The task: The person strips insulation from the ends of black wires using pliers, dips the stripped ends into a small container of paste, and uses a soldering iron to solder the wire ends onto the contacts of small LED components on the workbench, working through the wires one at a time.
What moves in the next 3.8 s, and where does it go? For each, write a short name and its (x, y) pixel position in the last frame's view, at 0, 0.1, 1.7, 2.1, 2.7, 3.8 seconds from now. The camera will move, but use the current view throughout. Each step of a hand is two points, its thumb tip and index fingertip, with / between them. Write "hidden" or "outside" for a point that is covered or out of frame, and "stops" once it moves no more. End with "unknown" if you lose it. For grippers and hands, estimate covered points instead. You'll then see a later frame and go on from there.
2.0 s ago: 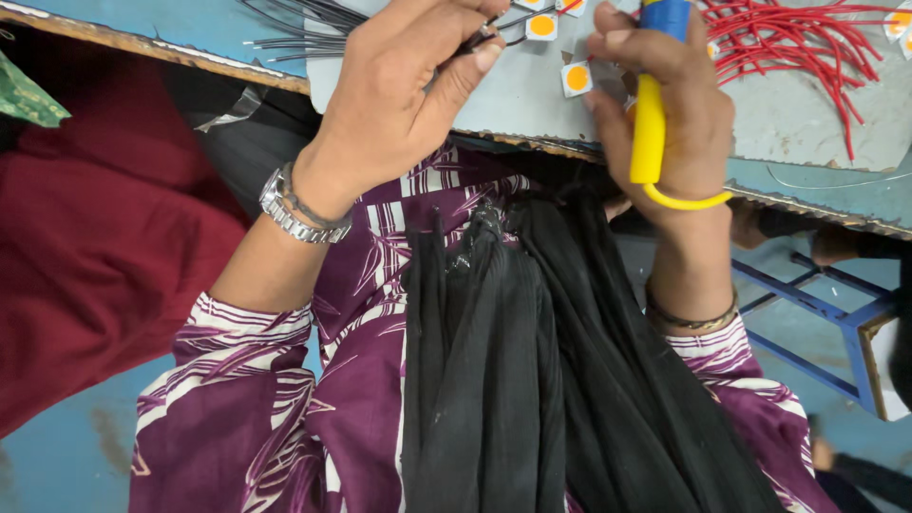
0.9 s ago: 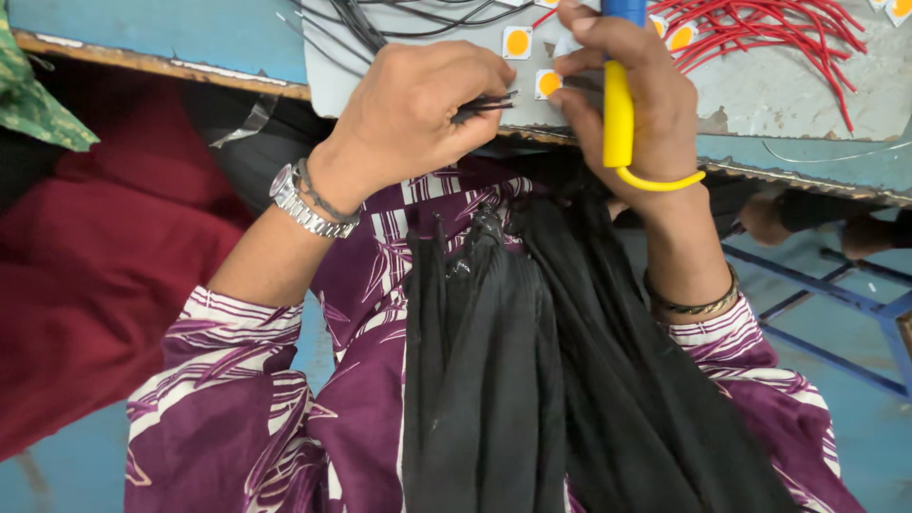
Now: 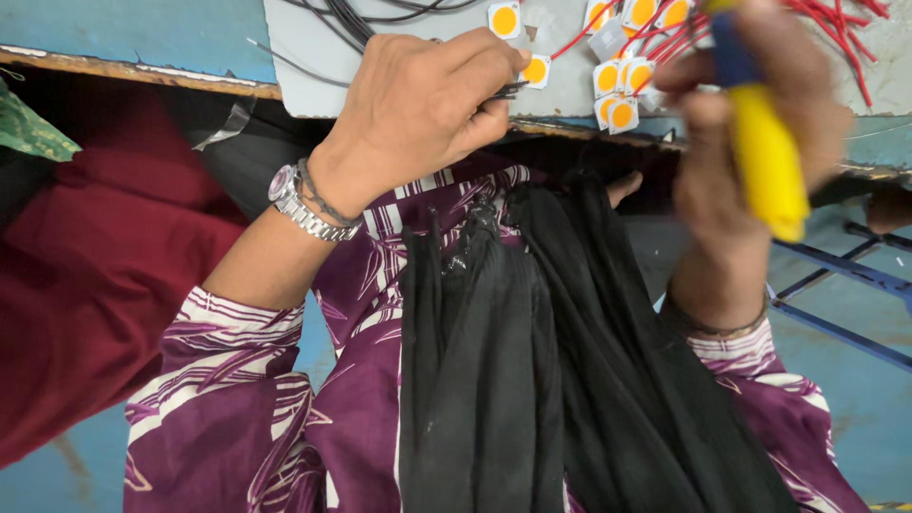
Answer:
yellow and blue soldering iron: (738, 64) (817, 73) hidden hidden outside (757, 126)
bunch of black wires: (406, 64) (406, 60) (380, 26) (377, 29) (385, 45) (388, 46)
right hand: (720, 104)/(755, 36) (814, 120)/(831, 56) unknown

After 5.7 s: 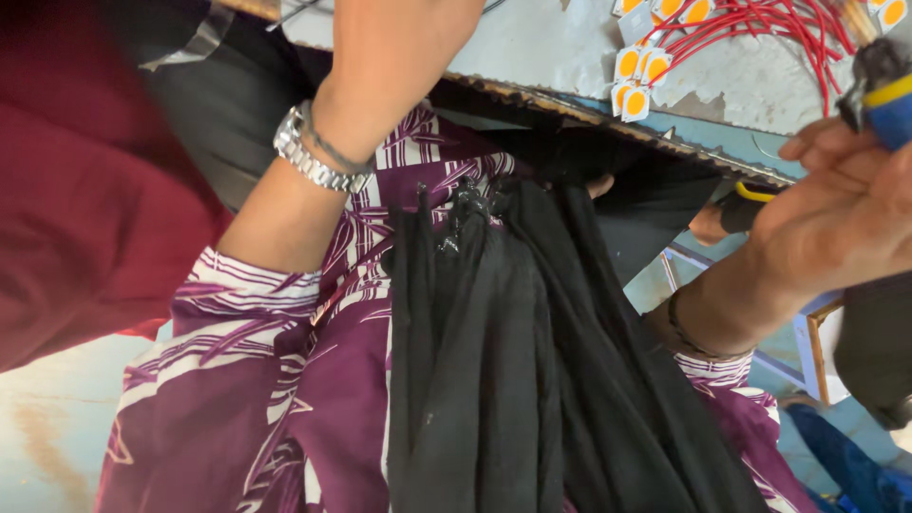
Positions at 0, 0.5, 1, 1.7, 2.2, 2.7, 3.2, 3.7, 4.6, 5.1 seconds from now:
yellow and blue soldering iron: (889, 107) (811, 81) (805, 51) (695, 30) (693, 30) (651, 58) (659, 42) (841, 165) (763, 160) (756, 169)
bunch of black wires: hidden hidden hidden (522, 9) (539, 17) (447, 55) (409, 29) (411, 20) (422, 20) (419, 21)
square LED with red lead: hidden hidden hidden hidden (579, 70) (554, 83) (547, 62) (552, 61) (562, 57) (559, 58)
right hand: (910, 170)/(866, 142) (777, 125)/(766, 112) (731, 78)/(799, 48) (605, 24)/outside (601, 75)/(659, 46) (564, 94)/(622, 65) (572, 86)/(641, 46) (867, 208)/(862, 153) (769, 143)/(768, 136) (760, 150)/(764, 137)

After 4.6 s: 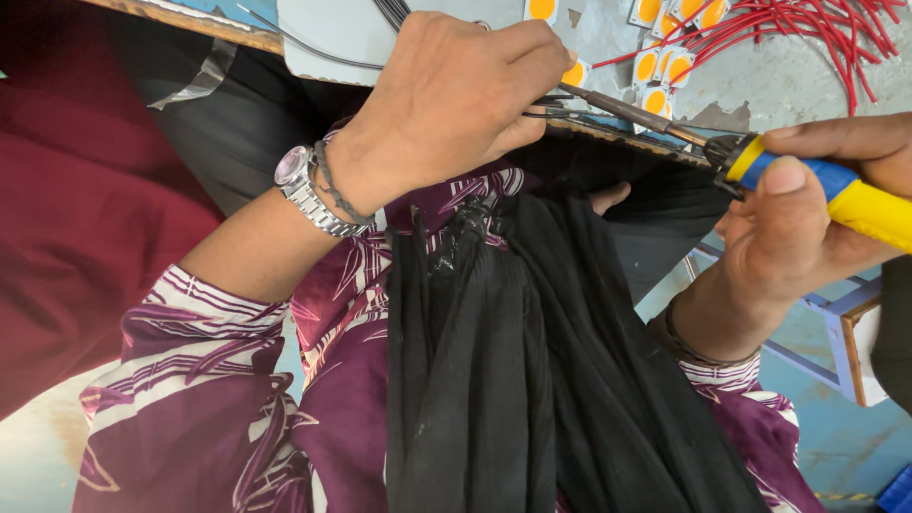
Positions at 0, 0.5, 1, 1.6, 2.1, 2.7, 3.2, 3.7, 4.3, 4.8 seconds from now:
yellow and blue soldering iron: (791, 174) (783, 184) (791, 173) (815, 182) outside (778, 18) (707, 25) (687, 27) (672, 42) (890, 144)
bunch of black wires: (428, 43) (425, 43) (424, 44) (425, 41) (438, 46) (475, 4) outside (487, 85) (448, 49) (444, 46)
square LED with red lead: (573, 73) (570, 74) (575, 72) (573, 74) (581, 76) (580, 29) outside (575, 45) stops
square LED with red lead: hidden hidden hidden hidden hidden hidden (595, 47) (572, 72) stops
left hand: (530, 115)/(534, 76) (526, 108)/(535, 77) (534, 112)/(534, 76) (523, 103)/(524, 81) (528, 90)/(521, 78) outside (531, 1)/outside (522, 91)/(531, 76) (518, 102)/(527, 84) (510, 97)/(543, 73)
right hand: (797, 158)/(795, 147) (788, 166)/(791, 149) (794, 161)/(793, 149) (816, 173)/(826, 150) outside/(891, 165) (692, 48)/outside (616, 80)/(684, 39) (576, 88)/(660, 46) (574, 99)/(655, 48) (895, 205)/(872, 149)

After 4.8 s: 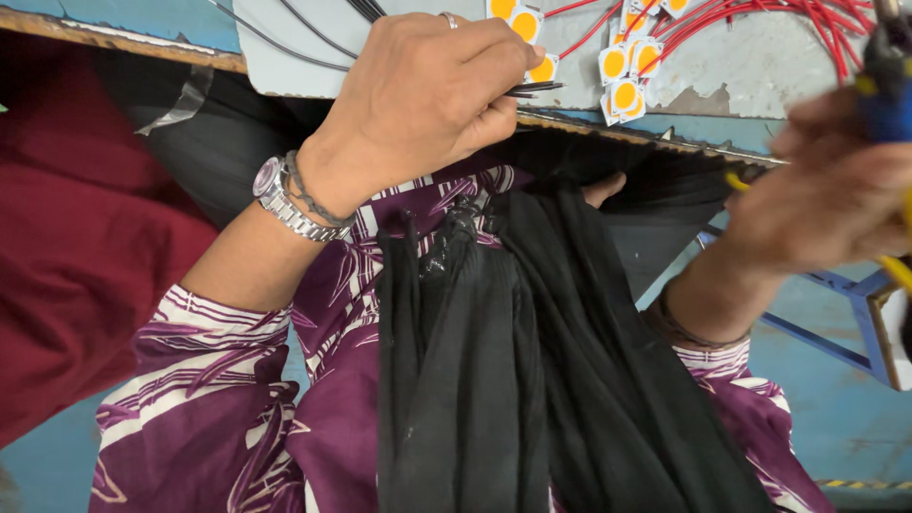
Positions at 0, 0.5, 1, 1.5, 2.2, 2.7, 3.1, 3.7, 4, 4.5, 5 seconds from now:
yellow and blue soldering iron: (888, 107) (796, 163) (760, 177) (771, 192) (750, 194) (770, 193) (866, 105) (662, 84) (649, 41) (662, 55) (654, 56)
bunch of black wires: (413, 46) (455, 63) (514, 90) (523, 93) (531, 100) (536, 100) (398, 40) outside (497, 24) (509, 61) (500, 78)
square LED with red lead: (542, 67) (545, 69) (548, 72) (550, 73) (553, 77) (550, 78) (539, 40) (544, 62) stops
square LED with red lead: hidden hidden hidden hidden hidden hidden hidden (577, 70) (560, 53) (573, 63) (563, 73)
left hand: (485, 91)/(514, 64) (487, 93)/(509, 67) (488, 97)/(506, 76) (490, 96)/(495, 84) (496, 103)/(501, 88) (500, 98)/(498, 86) (498, 75)/(493, 59) (505, 8)/outside (513, 17)/(509, 11) (522, 77)/(516, 58) (518, 91)/(518, 65)
right hand: (897, 171)/(870, 114) (802, 166)/(803, 137) (751, 174)/(765, 143) (750, 192)/(765, 154) (754, 183)/(760, 154) (776, 194)/(780, 157) (825, 158)/(838, 110) (572, 114)/(639, 78) (569, 88)/(630, 46) (588, 75)/(647, 38) (578, 84)/(642, 47)

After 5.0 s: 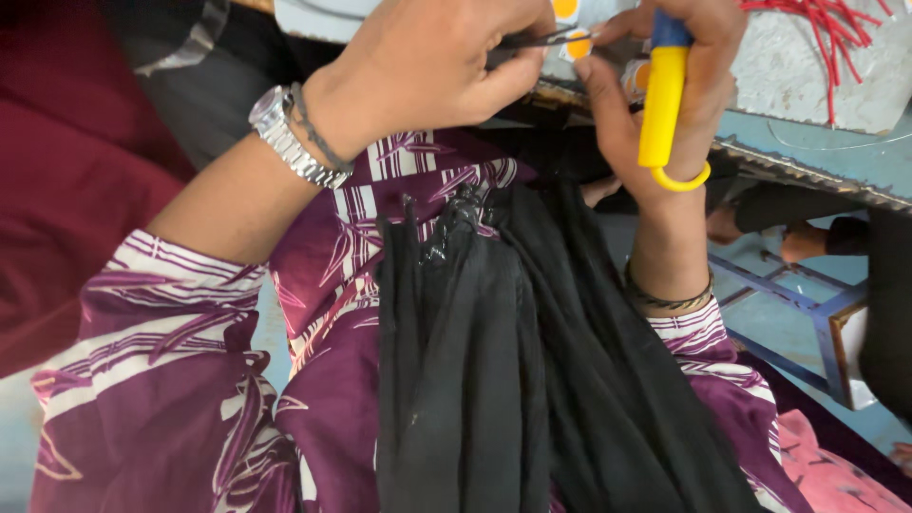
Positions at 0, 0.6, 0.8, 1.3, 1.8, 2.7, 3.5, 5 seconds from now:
yellow and blue soldering iron: (670, 31) (649, 28) (650, 39) (869, 159) (774, 183) (765, 192) (776, 188) (704, 31)
bunch of black wires: (513, 46) (482, 68) (481, 63) (484, 66) (491, 64) (500, 70) (498, 65) hidden
square LED with red lead: (577, 46) (557, 62) (552, 67) (555, 69) (564, 64) (572, 67) (577, 65) (575, 0)
left hand: (530, 60)/(532, 34) (513, 89)/(514, 61) (507, 84)/(519, 59) (498, 82)/(520, 59) (509, 81)/(526, 56) (522, 81)/(521, 66) (525, 87)/(523, 65) outside
right hand: (589, 63)/(661, 15) (564, 74)/(643, 21) (576, 78)/(653, 19) (897, 206)/(854, 154) (761, 171)/(787, 143) (723, 181)/(747, 151) (731, 178)/(753, 144) (617, 66)/(698, 7)

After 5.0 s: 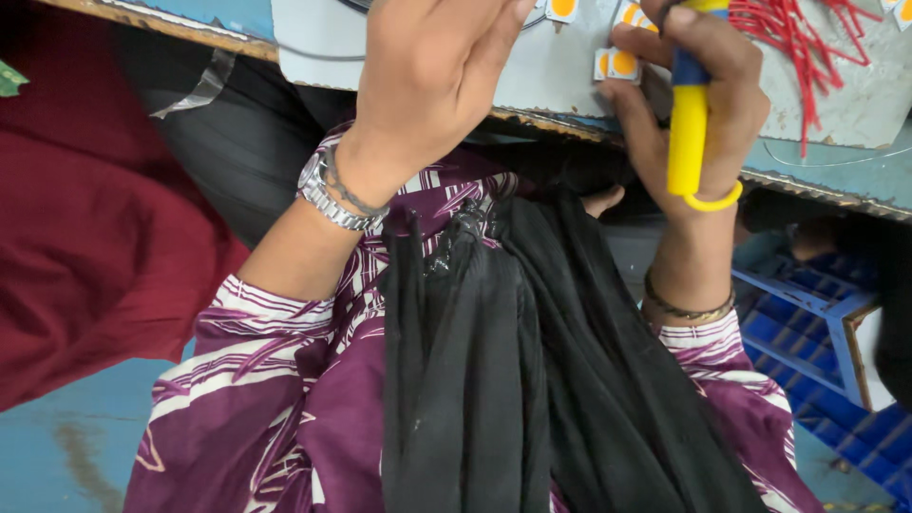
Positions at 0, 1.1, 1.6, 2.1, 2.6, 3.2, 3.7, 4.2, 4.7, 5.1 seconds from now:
yellow and blue soldering iron: (694, 50) (659, 90) (682, 106) (682, 92) (643, 78) (870, 188) (780, 181) (760, 191) (733, 203) (757, 195)
bunch of black wires: hidden (530, 79) (498, 76) (464, 73) (430, 70) (434, 87) (431, 88) stops
square LED with red lead: (621, 63) (565, 82) (573, 79) (581, 76) (561, 100) stops
left hand: (520, 12)/outside (534, 92)/(516, 78) unknown
right hand: (612, 84)/(685, 30) (590, 97)/(639, 66) (612, 98)/(665, 66) (615, 97)/(693, 54) (575, 102)/(633, 68) (908, 217)/(890, 153) (769, 171)/(782, 147) (731, 182)/(752, 159) (700, 206)/(711, 173) (719, 194)/(735, 159)

